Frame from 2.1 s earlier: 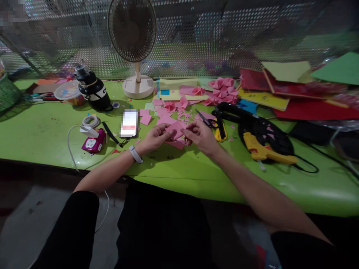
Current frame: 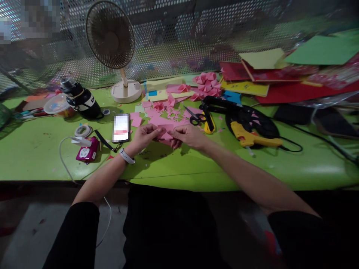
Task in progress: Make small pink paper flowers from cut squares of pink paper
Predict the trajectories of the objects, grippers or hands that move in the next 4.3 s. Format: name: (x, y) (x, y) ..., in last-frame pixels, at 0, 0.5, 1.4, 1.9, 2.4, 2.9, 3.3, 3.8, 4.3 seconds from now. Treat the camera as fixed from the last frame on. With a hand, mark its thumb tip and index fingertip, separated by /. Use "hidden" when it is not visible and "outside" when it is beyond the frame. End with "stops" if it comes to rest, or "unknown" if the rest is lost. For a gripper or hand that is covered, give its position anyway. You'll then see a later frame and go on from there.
small pink paper square: (166, 132) (153, 124) (150, 116) (147, 114) (152, 117) (152, 116) (152, 116) (154, 117) (156, 119)
black-handled scissors: (195, 117) (194, 116) (183, 118) (169, 134) (171, 131) stops
left hand: (164, 130)/(160, 135) (157, 123)/(153, 129) (147, 117)/(148, 120) (143, 116)/(145, 118) (150, 120)/(148, 125) (152, 119)/(148, 126) (152, 119)/(147, 127) (154, 121)/(150, 127) (155, 124)/(152, 128)
right hand: (167, 132)/(173, 141) (190, 118)/(196, 118) (184, 126)/(185, 125) (175, 135)/(174, 143) (178, 130)/(174, 137) (181, 125)/(175, 133) (179, 125)/(175, 135) (179, 125)/(175, 135) (176, 126)/(175, 136)

